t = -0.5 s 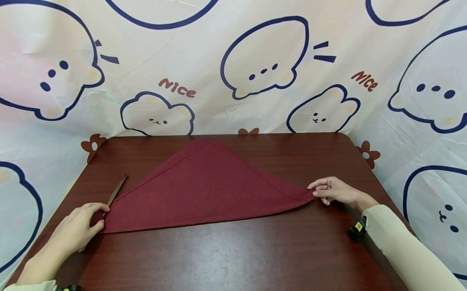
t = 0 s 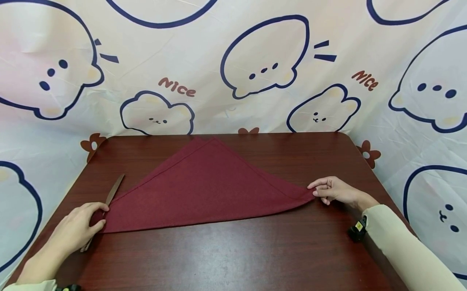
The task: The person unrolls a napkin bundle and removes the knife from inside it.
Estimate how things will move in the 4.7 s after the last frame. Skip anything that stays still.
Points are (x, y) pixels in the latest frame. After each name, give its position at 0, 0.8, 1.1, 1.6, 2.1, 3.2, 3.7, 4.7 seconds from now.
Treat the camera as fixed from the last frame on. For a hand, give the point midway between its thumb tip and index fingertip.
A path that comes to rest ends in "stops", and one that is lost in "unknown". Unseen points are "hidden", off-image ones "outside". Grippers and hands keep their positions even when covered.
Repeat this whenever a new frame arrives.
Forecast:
copper table knife: (106, 206) (105, 211) (101, 212) stops
left hand: (102, 215) (102, 215) (97, 215) (94, 217) (94, 217) (81, 216) stops

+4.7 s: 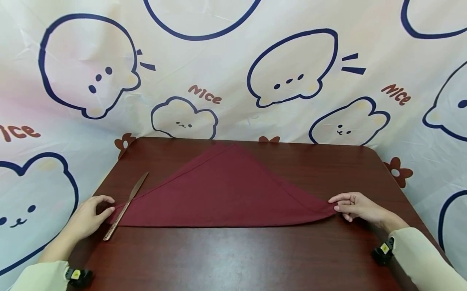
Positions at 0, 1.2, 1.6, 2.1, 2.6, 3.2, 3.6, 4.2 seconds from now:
left hand: (109, 206) (115, 200) (117, 200) (117, 199) (121, 201) (124, 205) stops

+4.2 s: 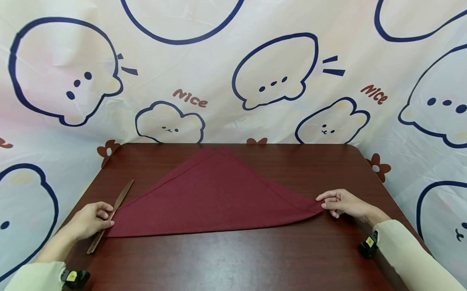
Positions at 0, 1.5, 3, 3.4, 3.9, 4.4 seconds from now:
copper table knife: (112, 215) (108, 215) (119, 197) (130, 192) (139, 186) (151, 184)
left hand: (108, 217) (104, 214) (117, 195) (126, 191) (135, 185) (147, 183)

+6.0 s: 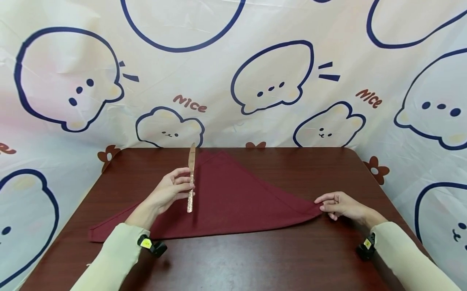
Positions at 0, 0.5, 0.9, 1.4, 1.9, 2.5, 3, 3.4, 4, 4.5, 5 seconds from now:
copper table knife: (192, 178) (205, 175) (213, 174) (222, 172) (232, 171) (242, 170) (251, 170) (259, 172) (269, 173) (271, 173) (273, 173)
left hand: (188, 177) (200, 175) (209, 173) (218, 171) (229, 171) (238, 169) (247, 169) (254, 170) (263, 172) (266, 172) (268, 172)

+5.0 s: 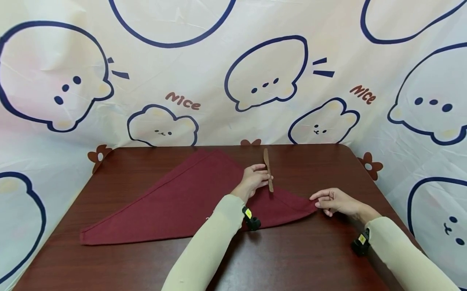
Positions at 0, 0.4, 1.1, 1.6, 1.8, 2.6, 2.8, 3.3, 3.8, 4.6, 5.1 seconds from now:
left hand: (263, 170) (264, 171) (267, 163) (269, 163) (269, 163) (270, 166) (269, 166) (262, 168) (257, 172) (248, 178) (237, 182)

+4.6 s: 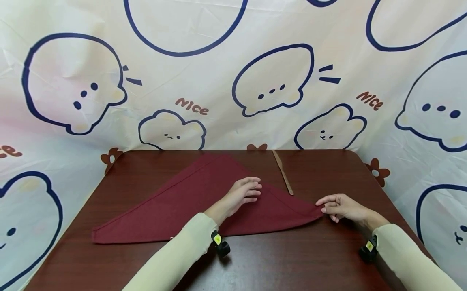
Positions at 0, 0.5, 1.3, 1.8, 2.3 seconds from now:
left hand: (254, 181) (244, 185) (220, 188) (211, 189) unknown

